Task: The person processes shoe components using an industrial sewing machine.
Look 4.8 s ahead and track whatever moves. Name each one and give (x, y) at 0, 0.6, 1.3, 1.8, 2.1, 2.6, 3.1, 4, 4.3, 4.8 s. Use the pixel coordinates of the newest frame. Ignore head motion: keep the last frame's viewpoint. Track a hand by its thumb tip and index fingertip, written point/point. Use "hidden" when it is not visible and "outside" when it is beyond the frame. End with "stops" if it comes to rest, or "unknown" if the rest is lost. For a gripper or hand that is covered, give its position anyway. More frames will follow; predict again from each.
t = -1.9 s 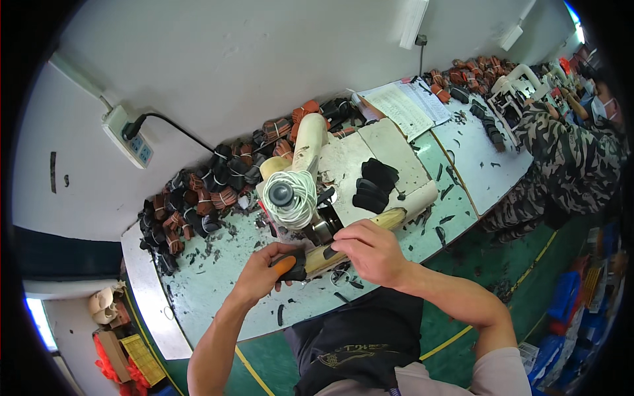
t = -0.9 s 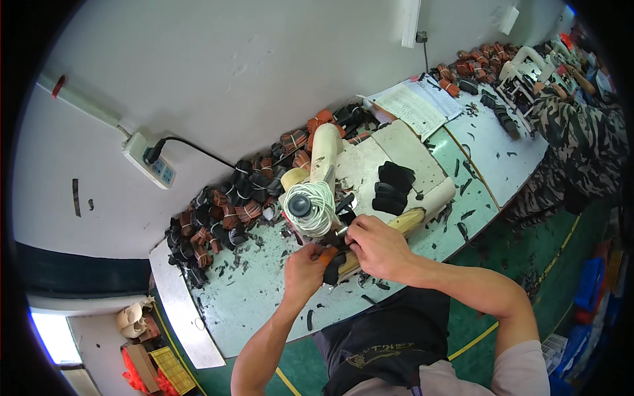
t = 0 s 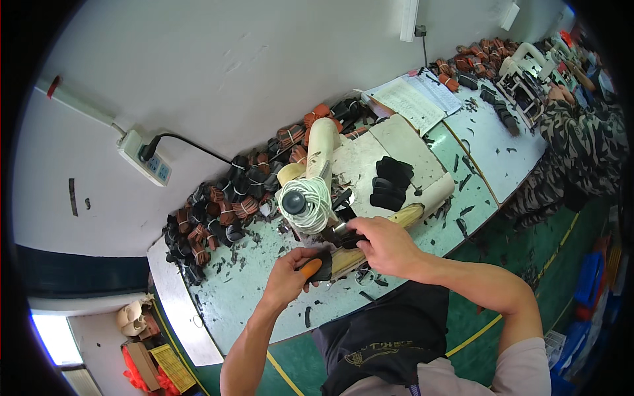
handful of black leather pieces: (318, 266) (323, 263) (322, 264) (321, 260) (336, 257) (320, 264) (327, 262) (328, 266) (317, 259) (320, 258)
left hand: (319, 261)/(322, 259) (322, 256)/(327, 251) (321, 254)/(320, 255) (316, 254)/(315, 251) (329, 248)/(324, 243) (316, 258)/(319, 258) (326, 253)/(327, 251) (323, 255)/(322, 254) (317, 252)/(313, 247) (320, 262)/(319, 251)

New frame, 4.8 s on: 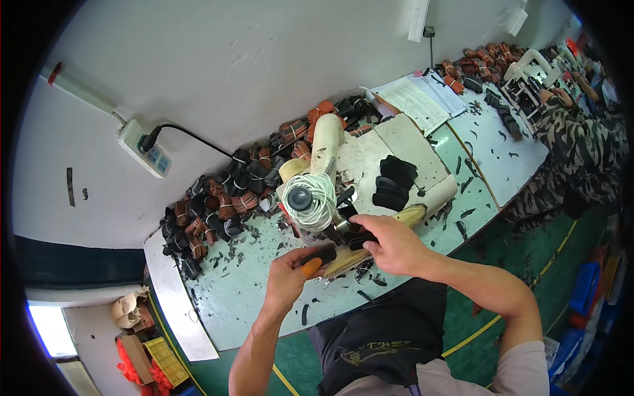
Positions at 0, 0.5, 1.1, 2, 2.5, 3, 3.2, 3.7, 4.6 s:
stack of black leather pieces: (395, 183) (395, 183) (395, 183) (385, 186) (376, 250) (330, 317) (316, 320) (311, 313) (310, 314)
handful of black leather pieces: (320, 255) (337, 258) (311, 252) hidden hidden hidden hidden hidden hidden
left hand: (320, 259)/(319, 248) (331, 251)/(329, 255) (321, 248)/(316, 242) (321, 266)/(319, 262) (383, 285)/(372, 253) (340, 314)/(338, 301) (327, 318)/(328, 314) (329, 312)/(327, 309) (317, 324)/(311, 286)
right hand: (367, 246)/(358, 225) (361, 246)/(348, 234) (369, 250)/(355, 238) (389, 205)/(388, 154) (375, 269)/(378, 212) (345, 332)/(345, 287) (350, 318)/(344, 308) (358, 296)/(360, 291) (334, 374)/(312, 345)

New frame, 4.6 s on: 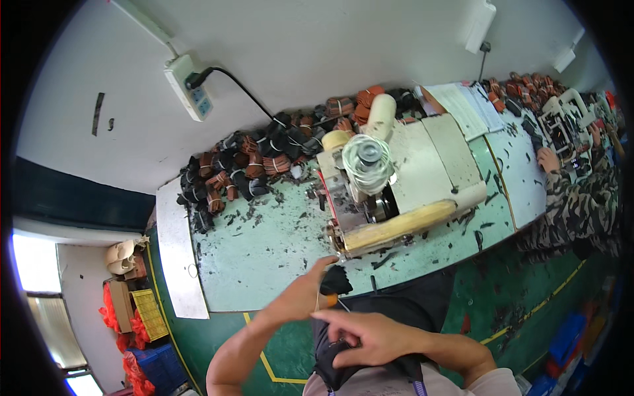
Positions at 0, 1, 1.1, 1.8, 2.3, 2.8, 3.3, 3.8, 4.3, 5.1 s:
stack of black leather pieces: (335, 282) (221, 161) stops
bundle of black leather pieces: hidden hidden hidden (224, 242) (317, 288) (330, 286) (330, 298) (324, 276) (323, 274) (316, 285)
left hand: (325, 301)/(327, 261) (240, 189)/(240, 183) (228, 197)/(226, 192) (233, 253)/(214, 248) (325, 305)/(337, 293) (335, 306)/(343, 291) (328, 319)/(328, 294) (339, 296)/(320, 263) (336, 291)/(313, 261) (248, 191)/(240, 168)
right hand: (335, 354)/(319, 319) (430, 191)/(427, 186) (434, 179)/(434, 174) (424, 181)/(424, 176) (334, 299)/(331, 294) (341, 297)/(344, 296) (357, 266)/(365, 277) (334, 291)/(337, 264) (313, 283)/(327, 257) (309, 285)/(319, 269)

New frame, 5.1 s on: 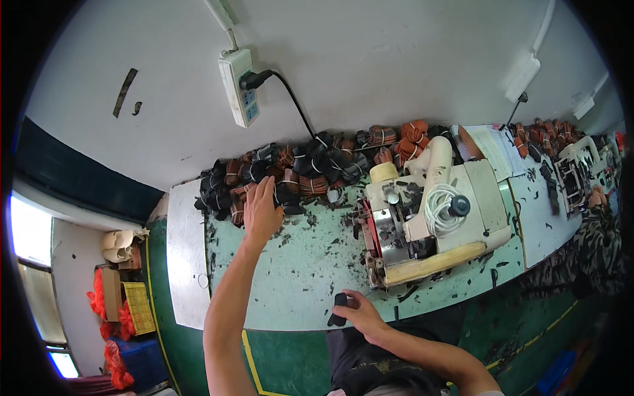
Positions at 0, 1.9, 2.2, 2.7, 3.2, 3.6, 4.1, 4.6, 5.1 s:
bundle of black leather pieces: (339, 309) (329, 303) (330, 300) (316, 304) (310, 304) (307, 304) (310, 306) (307, 307) (300, 311)
left hand: (279, 207)/(274, 181) (329, 315)/(308, 295) (334, 309)/(312, 293) (330, 308)/(320, 301) (320, 310)/(313, 301) (319, 309)/(314, 300) (323, 312)/(312, 305) (312, 311)/(310, 302) (298, 306)/(308, 303)
right hand: (334, 309)/(341, 293) (320, 307)/(341, 285) (321, 306)/(338, 290) (327, 305)/(335, 297) (321, 306)/(329, 303) (319, 303)/(327, 299) (322, 306)/(329, 300) (323, 306)/(324, 297) (330, 286)/(324, 272)

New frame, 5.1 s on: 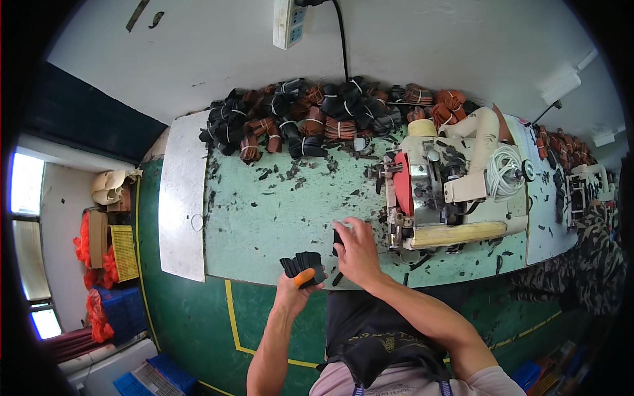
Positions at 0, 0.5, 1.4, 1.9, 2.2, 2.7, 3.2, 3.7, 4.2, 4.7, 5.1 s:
bundle of black leather pieces: (302, 267) (306, 269) (279, 275) (303, 275) (304, 276) (306, 275) (293, 272) (300, 272) (277, 278) (297, 277) (299, 280)
left hand: (302, 262)/(312, 259) (307, 266)/(315, 260) (293, 274)/(289, 264) (322, 284)/(319, 270) (323, 282)/(322, 272) (321, 280)/(324, 272) (298, 268)/(303, 265) (306, 271)/(315, 266) (290, 274)/(291, 269) (318, 281)/(311, 264) (318, 285)/(321, 280)
right hand: (340, 242)/(336, 226) (324, 264)/(317, 250) (300, 255)/(308, 246) (314, 279)/(324, 273) (317, 277)/(323, 271) (324, 275)/(322, 263) (346, 245)/(343, 231) (319, 266)/(310, 254) (316, 255)/(316, 246) (301, 280)/(310, 272) (308, 280)/(313, 274)

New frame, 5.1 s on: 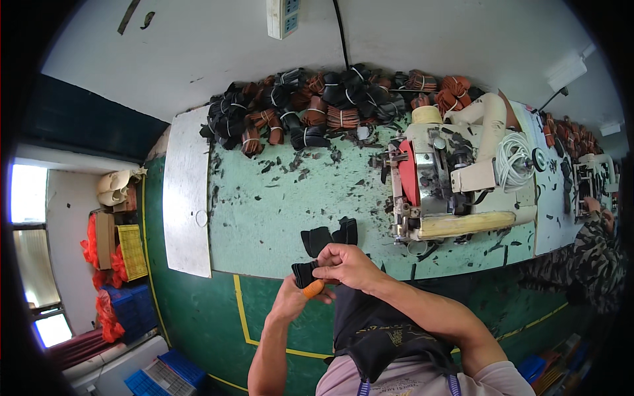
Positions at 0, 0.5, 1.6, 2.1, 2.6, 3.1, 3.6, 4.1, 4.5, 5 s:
bundle of black leather pieces: (305, 273) (310, 274) (309, 269) (300, 268) (301, 267) (332, 262) (345, 270) (332, 272) (366, 270) (324, 250)
left hand: (324, 278)/(328, 273) (321, 278)/(329, 275) (321, 268)/(324, 276) (315, 268)/(315, 274) (319, 271)/(305, 249) (346, 284)/(329, 245) (351, 283)/(346, 255) (328, 274)/(329, 264) (356, 271)/(355, 267) (333, 251)/(324, 250)
right hand: (314, 273)/(319, 266) (321, 272)/(323, 263) (322, 268)/(315, 256) (321, 264)/(318, 255) (308, 267)/(316, 254) (336, 271)/(344, 262) (349, 274)/(353, 268) (373, 263)/(372, 253) (377, 273)/(379, 266) (384, 310)/(375, 299)

